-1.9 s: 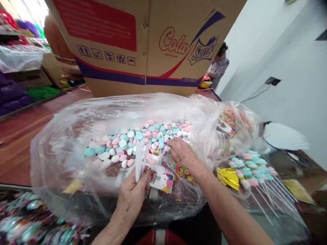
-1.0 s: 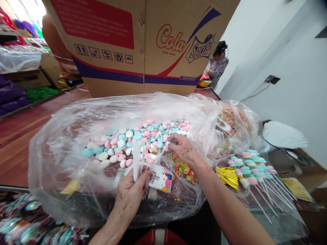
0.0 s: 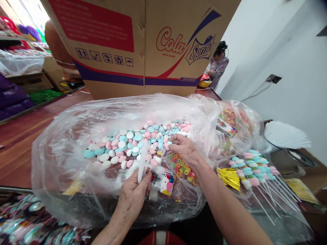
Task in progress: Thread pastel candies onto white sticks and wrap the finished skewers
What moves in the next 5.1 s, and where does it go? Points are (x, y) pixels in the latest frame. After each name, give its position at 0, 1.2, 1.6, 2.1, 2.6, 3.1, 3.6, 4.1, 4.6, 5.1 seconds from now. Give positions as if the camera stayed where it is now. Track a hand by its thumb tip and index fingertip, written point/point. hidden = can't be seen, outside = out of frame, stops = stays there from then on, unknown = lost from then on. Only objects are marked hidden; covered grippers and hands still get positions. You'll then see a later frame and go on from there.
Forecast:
bundle of white sticks: (143, 161) (143, 161) (142, 162) (141, 161) (141, 161) (146, 162) (147, 162) (146, 163) (135, 162) (136, 162)
white candy: (167, 146) (157, 160) (154, 164) (153, 163) (153, 164) (157, 165) (156, 164) (156, 168) (149, 164) (150, 165)
green candy ring: hidden hidden hidden hidden hidden (168, 146) (164, 151) (161, 158) (154, 150) (155, 151)
left hand: (149, 172)/(149, 178) (149, 172)/(149, 179) (151, 171)/(148, 182) (150, 172)/(149, 178) (150, 172)/(148, 181) (151, 173)/(148, 185) (152, 173)/(149, 185) (152, 173)/(150, 182) (147, 171)/(145, 186) (148, 173)/(145, 187)
right hand: (167, 146)/(168, 143) (161, 158)/(155, 149) (165, 155)/(157, 147) (180, 148)/(177, 148) (178, 147)/(175, 149) (169, 149)/(166, 146) (168, 152)/(162, 150) (164, 159)/(158, 159) (173, 139)/(168, 139) (176, 150)/(172, 147)

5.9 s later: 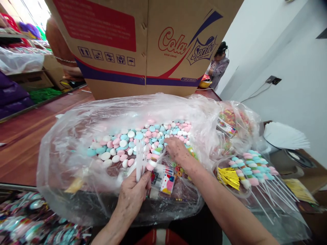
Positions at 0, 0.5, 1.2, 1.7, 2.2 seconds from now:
bundle of white sticks: (140, 161) (145, 161) (144, 159) (151, 154) (153, 153)
white skewer stick with candies: (151, 165) (157, 164) (155, 164) (162, 156) (172, 154)
white candy: (152, 163) (157, 164) (155, 164) (162, 156) hidden
pink candy: (167, 138) (168, 146) (163, 150) (171, 138) (178, 138)
left hand: (151, 170)/(148, 182) (154, 172)/(151, 182) (153, 170)/(150, 179) (158, 165)/(155, 177) (172, 164)/(164, 177)
right hand: (168, 146)/(163, 145) (167, 147)/(168, 142) (165, 154)/(161, 147) (173, 144)/(168, 134) (170, 154)/(172, 142)

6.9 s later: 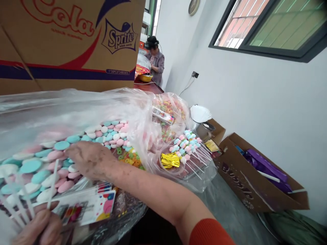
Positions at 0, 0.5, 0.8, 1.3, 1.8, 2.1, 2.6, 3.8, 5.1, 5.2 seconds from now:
bundle of white sticks: hidden hidden hidden (24, 215) (26, 214) (27, 214) (36, 209) (65, 197) (59, 201) (59, 201)
white skewer stick with candies: hidden hidden hidden (69, 191) (70, 193) (70, 193) (73, 194) (86, 188) (84, 185) (84, 185)
blue candy: hidden hidden hidden hidden hidden hidden hidden (95, 167) (80, 193) (81, 192)
right hand: (63, 160)/(63, 160) (80, 164)/(83, 158) (70, 178)/(74, 173) (108, 156)/(101, 158) (105, 161)/(101, 164) (104, 166)/(97, 167) (108, 168)/(102, 168) (95, 167)/(93, 163) (122, 158)/(119, 159) (122, 159)/(118, 160)

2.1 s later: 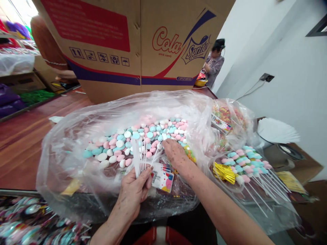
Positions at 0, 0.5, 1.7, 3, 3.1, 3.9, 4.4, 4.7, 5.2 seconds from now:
bundle of white sticks: (138, 159) (141, 158) (150, 158) (146, 159) (146, 159) (147, 159) (145, 158) (149, 163) (154, 161)
white skewer stick with candies: (154, 157) (155, 158) (159, 158) (158, 156) (158, 156) (158, 156) (156, 155) (160, 159) (163, 159)
blue candy: hidden hidden (168, 146) (156, 160) (156, 160) (156, 160) (155, 159) (158, 163) (161, 164)
left hand: (153, 167)/(149, 176) (154, 166)/(150, 173) (156, 170)/(155, 173) (154, 170)/(153, 169) (153, 170)/(153, 170) (153, 169)/(154, 170) (154, 169)/(153, 169) (155, 171)/(155, 171) (157, 173)/(158, 175)
right hand: (166, 148)/(161, 147) (169, 150)/(164, 149) (169, 146)/(166, 143) (179, 147)/(175, 147) (179, 147)/(175, 147) (171, 154)/(168, 155) (169, 152)/(164, 150) (171, 144)/(170, 143) (172, 147)/(170, 145)

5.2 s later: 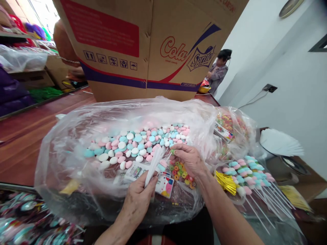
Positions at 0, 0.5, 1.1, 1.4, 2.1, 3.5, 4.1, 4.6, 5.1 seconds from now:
bundle of white sticks: (154, 165) (152, 165) (140, 164) (141, 163) (144, 164) (152, 163) (153, 163) hidden hidden
white skewer stick with candies: (163, 164) (160, 167) (153, 161) (155, 161) (156, 161) (160, 162) stops
blue candy: (161, 168) (159, 169) (152, 165) (153, 164) (155, 165) (158, 166) (160, 167) hidden hidden
green candy ring: (173, 151) (162, 160) (155, 156) (157, 156) (159, 156) (162, 157) (163, 157) hidden hidden
white candy: hidden hidden hidden hidden hidden (165, 148) (166, 150) (163, 154) (162, 155)
left hand: (157, 177)/(157, 180) (156, 177)/(156, 182) (152, 172)/(150, 175) (152, 173)/(151, 175) (151, 174)/(152, 176) (155, 175)/(156, 178) (155, 176)/(157, 179) unknown
right hand: (173, 152)/(172, 150) (165, 164)/(159, 160) (163, 150)/(161, 150) unknown

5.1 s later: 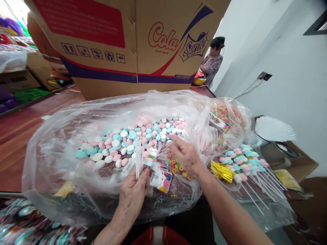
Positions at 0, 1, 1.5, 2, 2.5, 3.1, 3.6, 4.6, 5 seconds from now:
yellow candy ring: hidden (166, 146) (164, 144) (163, 146) (163, 149) (161, 151) (157, 147) (161, 148) (163, 149)
right hand: (168, 147)/(162, 142) (167, 143)/(167, 144) (167, 142)/(166, 143) (166, 147)/(163, 147) (167, 145)/(163, 143) (167, 155)/(156, 152) (176, 142)/(172, 141) (170, 142)/(167, 140) (166, 142)/(165, 140)

